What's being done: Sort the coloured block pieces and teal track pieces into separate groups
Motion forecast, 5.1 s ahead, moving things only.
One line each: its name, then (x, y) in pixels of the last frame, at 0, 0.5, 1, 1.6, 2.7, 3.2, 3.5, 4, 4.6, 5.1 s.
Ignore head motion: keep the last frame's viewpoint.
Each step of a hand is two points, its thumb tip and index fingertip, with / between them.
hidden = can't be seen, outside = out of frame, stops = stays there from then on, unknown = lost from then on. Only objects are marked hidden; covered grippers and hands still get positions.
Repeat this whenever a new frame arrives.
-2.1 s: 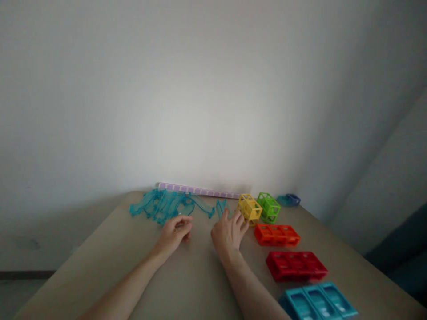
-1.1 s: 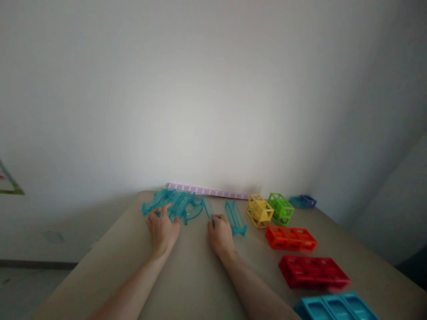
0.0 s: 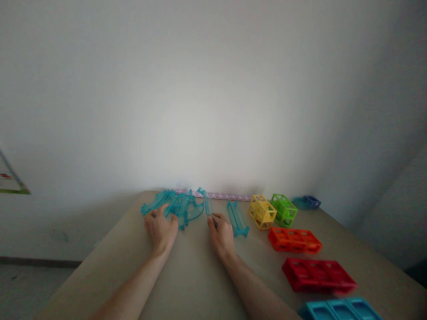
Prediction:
wavy teal track piece: (206, 204) (205, 203) (216, 197) (214, 202) (201, 208) (202, 205) (203, 203) (204, 199) (202, 208) (199, 206)
wavy teal track piece: hidden hidden hidden hidden hidden hidden hidden (156, 201) (166, 187) (176, 189)
curved teal track piece: (196, 212) (195, 213) (196, 206) (184, 193) (189, 204) (194, 209) (185, 236) stops
left hand: (172, 214)/(167, 205) (188, 225)/(190, 218) (187, 211)/(187, 211) (176, 205)/(177, 207) (193, 217)/(189, 215) (195, 217)/(193, 209) (167, 205)/(168, 200) (151, 210)/(152, 209) (172, 202)/(172, 204) (183, 206)/(183, 209)
right hand: (211, 217)/(205, 217) (210, 217)/(204, 218) (219, 212)/(215, 213) (215, 214)/(213, 216) (200, 223)/(201, 225) unknown

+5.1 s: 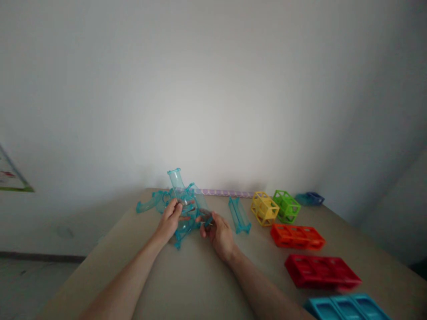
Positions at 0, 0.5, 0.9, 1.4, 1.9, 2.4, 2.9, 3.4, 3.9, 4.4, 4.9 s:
wavy teal track piece: (201, 203) (210, 190) (206, 191) (209, 191) (209, 193) (199, 233) (203, 230) (206, 216) (212, 205) (208, 197) (217, 205)
wavy teal track piece: (177, 186) (173, 186) (194, 192) (196, 192) (178, 186) (198, 205) (189, 197) (199, 198) (205, 199) (199, 194) (215, 206)
left hand: (185, 203)/(185, 206) (184, 203)/(182, 208) (195, 213)/(194, 218) (193, 211)/(192, 215) (180, 199)/(179, 205) (193, 211)/(195, 215) (198, 224)/(198, 217) (195, 211)/(196, 215) (201, 215)/(201, 218) (199, 213)/(198, 214) (197, 217)/(201, 214)
right hand: (214, 209)/(198, 217) (212, 213)/(205, 206) (206, 217)/(199, 206) (206, 217)/(202, 205) (205, 217)/(210, 200) (218, 220)/(205, 211) (213, 217)/(205, 205) (209, 216)/(206, 210) (213, 213)/(209, 207) (202, 221)/(204, 205) (218, 213)/(217, 207)

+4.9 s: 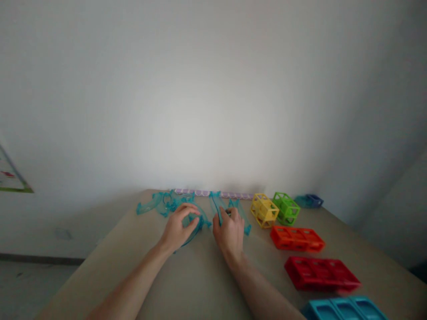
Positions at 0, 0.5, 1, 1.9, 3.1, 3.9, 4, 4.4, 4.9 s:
wavy teal track piece: (218, 207) (215, 207) (215, 210) (221, 205) (225, 211) stops
wavy teal track piece: (216, 207) (213, 207) (213, 210) (220, 206) (224, 214) stops
curved teal track piece: (191, 235) (191, 235) (191, 235) (193, 224) (187, 216) (188, 219) stops
curved teal track piece: (204, 216) (204, 216) (204, 216) (204, 216) (202, 207) (196, 212) (195, 218) (193, 223) (191, 223)
left hand: (198, 218)/(201, 215) (198, 221)/(203, 218) (197, 220)/(201, 217) (199, 230)/(201, 213) (185, 201)/(183, 205) (189, 204)/(184, 210) (190, 205)/(186, 210) (191, 205)/(189, 199) (181, 199)/(181, 200)
right hand: (218, 214)/(218, 209) (215, 213)/(224, 204) (220, 211)/(234, 206) (221, 218)/(216, 211) (206, 221)/(202, 216) (206, 221)/(201, 229) (203, 222)/(199, 230) (199, 224)/(198, 234) (218, 222)/(211, 212)

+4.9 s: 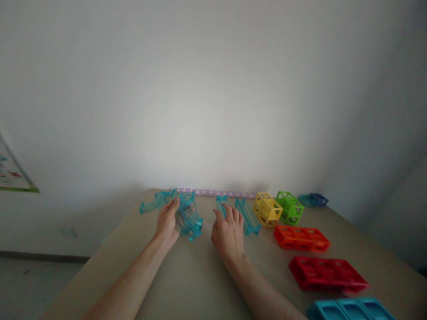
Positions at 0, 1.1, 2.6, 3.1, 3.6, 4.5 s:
curved teal track piece: (189, 220) (208, 210) stops
curved teal track piece: (191, 222) (210, 211) stops
straight teal track piece: hidden hidden (177, 208) (179, 212) (180, 214) (177, 217)
left hand: (183, 198)/(182, 199) (197, 219)/(201, 210) (181, 215)/(178, 203) (180, 211)/(168, 200) (182, 208)/(174, 201) (175, 209)/(169, 202)
right hand: (220, 221)/(213, 211) (205, 219)/(208, 212) (192, 243)/(185, 223) (190, 248)/(185, 229) (199, 231)/(186, 225) (198, 235)/(184, 227)

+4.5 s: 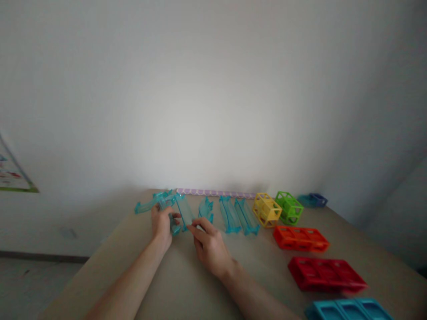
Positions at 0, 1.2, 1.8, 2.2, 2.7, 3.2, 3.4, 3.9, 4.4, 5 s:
straight teal track piece: (185, 212) (188, 219) (191, 218) (197, 210) (191, 212) (183, 215) stops
straight teal track piece: (176, 217) (179, 222) (178, 225) (185, 217) (182, 218) (180, 219) stops
left hand: (175, 209)/(168, 202) (170, 198)/(173, 203) (153, 201)/(163, 199) unknown
right hand: (197, 235)/(183, 227) (192, 248)/(182, 230) (189, 246)/(182, 230) (191, 238)/(188, 222) (187, 242)/(184, 221) (183, 246)/(180, 223) (185, 243)/(181, 220) (187, 239)/(184, 217) (190, 239)/(189, 221) (187, 240)/(183, 226)

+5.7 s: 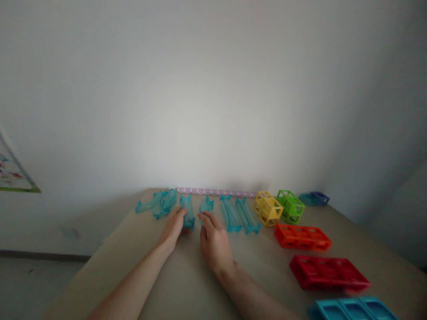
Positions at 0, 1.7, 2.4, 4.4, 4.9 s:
curved teal track piece: (167, 204) (171, 201) (168, 197) (146, 191) (135, 188)
curved teal track piece: (164, 198) (164, 198) (164, 198) (171, 207) (168, 216)
bent teal track piece: (147, 204) (147, 204) (147, 204) (150, 188) (128, 201)
right hand: (205, 227)/(195, 213) (205, 227)/(200, 221) stops

